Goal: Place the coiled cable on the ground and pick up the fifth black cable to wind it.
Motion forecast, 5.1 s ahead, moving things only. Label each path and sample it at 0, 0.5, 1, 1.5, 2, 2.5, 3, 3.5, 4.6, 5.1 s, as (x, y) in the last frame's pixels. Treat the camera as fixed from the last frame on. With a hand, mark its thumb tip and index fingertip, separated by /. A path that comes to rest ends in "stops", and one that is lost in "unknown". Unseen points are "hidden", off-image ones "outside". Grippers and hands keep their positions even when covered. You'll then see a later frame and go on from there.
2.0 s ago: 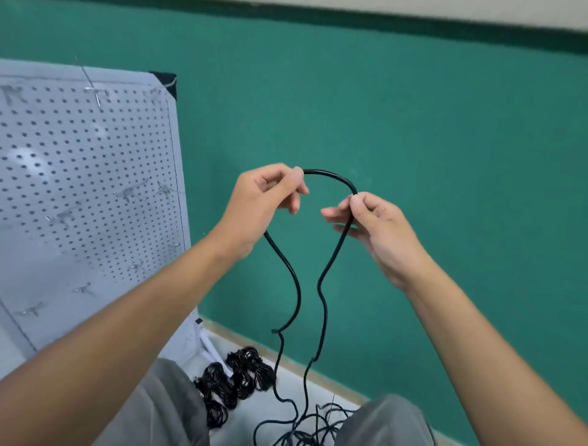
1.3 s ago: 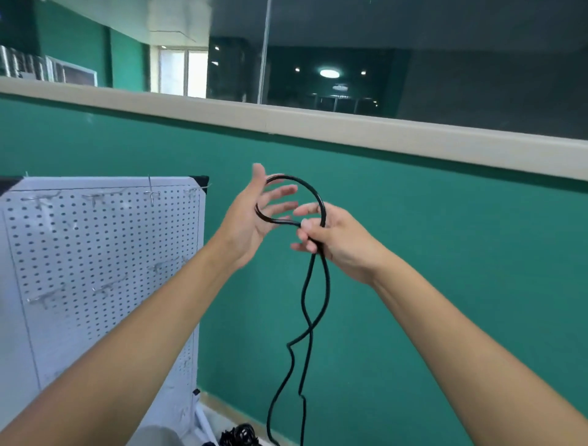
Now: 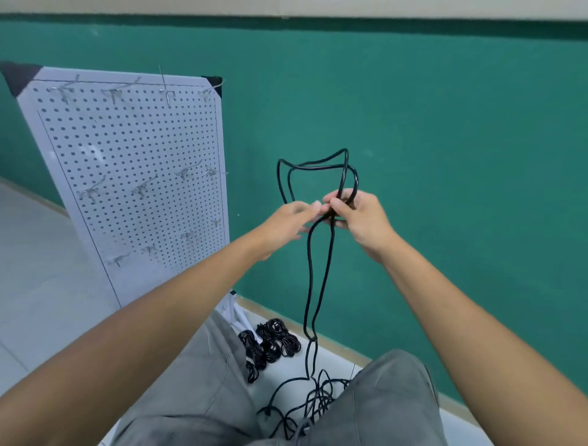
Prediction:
black power cable: (338, 198) (346, 199) (321, 228) (371, 244) (363, 243) (346, 253) (341, 268) (284, 302) (203, 330) (200, 323)
left hand: (319, 202)/(320, 214) (307, 252)/(310, 259) (325, 173)/(329, 183) (332, 194)/(337, 205) (325, 270)/(331, 277) (317, 210)/(322, 222) (276, 229)/(283, 223) (187, 252)/(200, 236) (112, 263)/(175, 268) (122, 260)/(146, 269)
right hand: (333, 203)/(326, 204) (351, 184)/(344, 186) (337, 231)/(325, 247) (362, 210)/(355, 217) (364, 189)/(360, 196) (336, 225)/(331, 224) (341, 222)/(338, 223) (272, 253)/(275, 252) (224, 346)/(226, 352) (227, 336)/(237, 355)

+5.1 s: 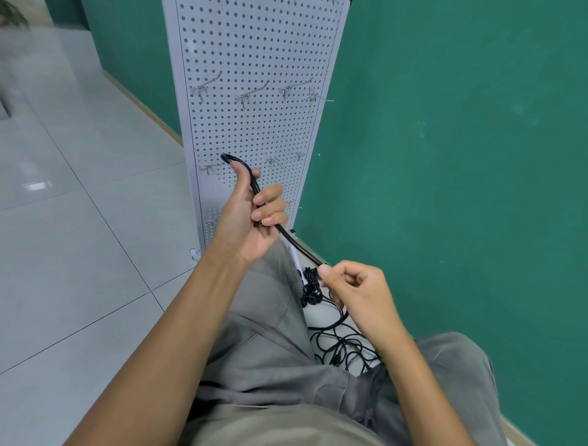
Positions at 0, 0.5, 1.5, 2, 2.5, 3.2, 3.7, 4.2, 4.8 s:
black power cable: (299, 246) (314, 265) (358, 226) (353, 221) (366, 234) (375, 237) (339, 226) (258, 174) (347, 244)
left hand: (237, 162)/(259, 177) (287, 194)/(289, 204) (374, 232)/(386, 260) (367, 234)/(370, 240) (394, 266)/(383, 252) (383, 245)/(385, 266) (327, 204)/(349, 238) (253, 169)/(262, 199) (345, 221)/(353, 266)
right hand: (320, 267)/(327, 289) (352, 258)/(343, 251) (389, 192)/(393, 210) (390, 186)/(372, 198) (399, 180)/(381, 189) (390, 182)/(375, 190) (387, 194)/(340, 204) (305, 279)/(299, 285) (352, 242)/(369, 228)

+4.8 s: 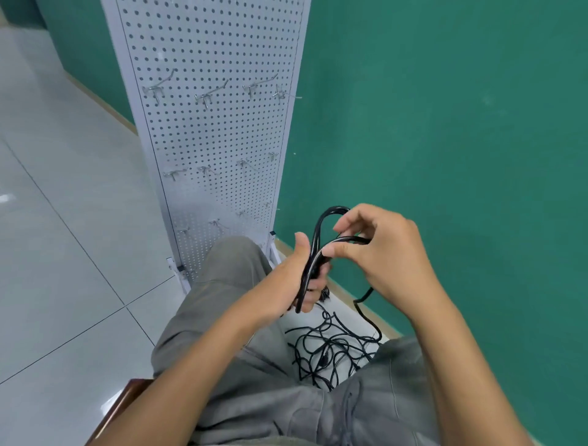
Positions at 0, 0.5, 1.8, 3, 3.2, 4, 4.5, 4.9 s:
black power cable: (315, 253) (338, 237) (356, 251) (243, 192) (291, 210) (327, 228) (359, 248) (355, 251)
left hand: (310, 229)/(324, 275) (344, 247)/(334, 277) (364, 265)/(368, 277) (244, 195)/(263, 215) (291, 217)/(305, 237) (336, 231)/(343, 252) (362, 260)/(366, 280) (360, 263)/(361, 271)
right hand: (320, 250)/(337, 234) (342, 228)/(378, 219) (380, 190)/(370, 198) (304, 278)/(282, 265) (315, 262)/(303, 253) (362, 246)/(365, 248) (394, 211)/(376, 218) (393, 200)/(382, 198)

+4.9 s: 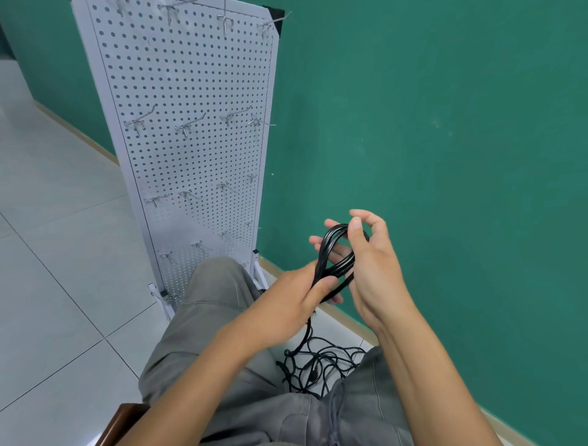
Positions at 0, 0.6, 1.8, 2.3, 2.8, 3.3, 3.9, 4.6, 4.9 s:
black power cable: (329, 262) (310, 256) (252, 226) (294, 248) (298, 250) (318, 261) (308, 268) (213, 225) (226, 232)
left hand: (333, 273)/(336, 280) (327, 265)/(318, 285) (254, 229)/(271, 254) (306, 239)/(312, 269) (315, 254)/(306, 282) (326, 273)/(328, 269) (325, 272)/(318, 288) (228, 215)/(233, 239) (242, 225)/(249, 249)
right hand: (358, 215)/(348, 214) (349, 206)/(316, 214) (292, 252)/(274, 248) (297, 245)/(333, 242) (349, 247)/(343, 255) (328, 218)/(323, 231) (321, 214)/(314, 219) (267, 299)/(260, 311) (274, 290)/(256, 282)

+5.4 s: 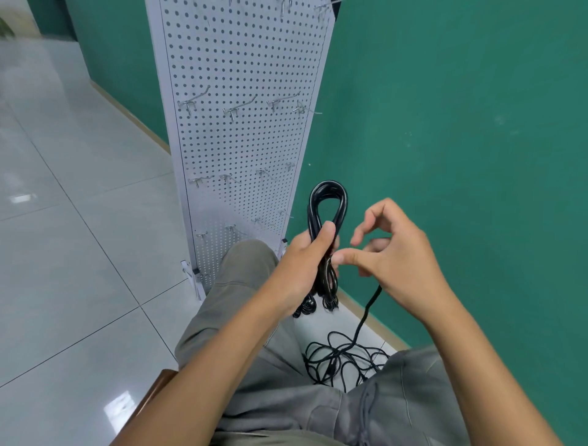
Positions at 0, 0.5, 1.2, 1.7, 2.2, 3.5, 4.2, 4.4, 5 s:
black power cable: (325, 235) (341, 242) (339, 247) (321, 228) (343, 268) (362, 287) (358, 283) (360, 283) (342, 252)
left hand: (331, 220)/(337, 248) (361, 239)/(369, 250) (372, 244)/(356, 267) (338, 239)/(326, 258) (358, 281)/(347, 288) (382, 311)/(383, 303) (365, 252)/(383, 293) (373, 258)/(389, 293) (352, 238)/(351, 259)
right hand: (327, 259)/(368, 232) (359, 250)/(362, 236) (368, 256)/(379, 268) (363, 270)/(357, 284) (384, 228)/(375, 248) (356, 237)/(361, 239) (367, 218)/(361, 231) (367, 210)/(361, 227) (392, 212)/(335, 230)

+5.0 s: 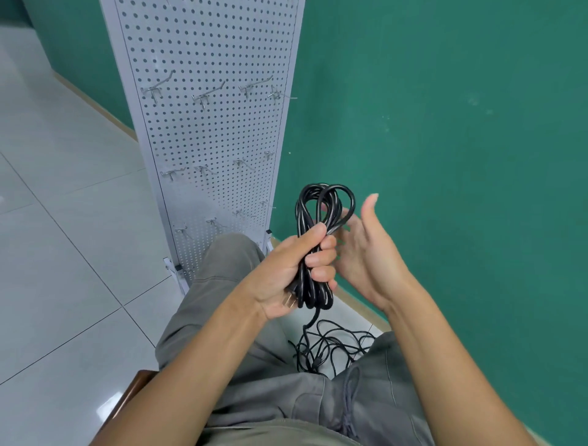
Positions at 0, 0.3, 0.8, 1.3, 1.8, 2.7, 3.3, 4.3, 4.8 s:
black power cable: (317, 239) (255, 211) (242, 213) (314, 242) (331, 255) (338, 257) (335, 258) (334, 266) (261, 224)
left hand: (327, 224)/(327, 246) (262, 190)/(267, 208) (251, 194)/(254, 214) (326, 221)/(333, 251) (346, 243)/(348, 261) (364, 264)/(355, 281) (356, 259)/(347, 287) (361, 265)/(347, 289) (272, 202)/(271, 225)
right hand: (367, 196)/(311, 217) (304, 256)/(280, 285) (308, 282)/(286, 279) (330, 243)/(343, 227) (353, 238)/(374, 233) (369, 203)/(357, 222) (354, 213)/(355, 216) (349, 218)/(338, 201) (313, 265)/(281, 282)

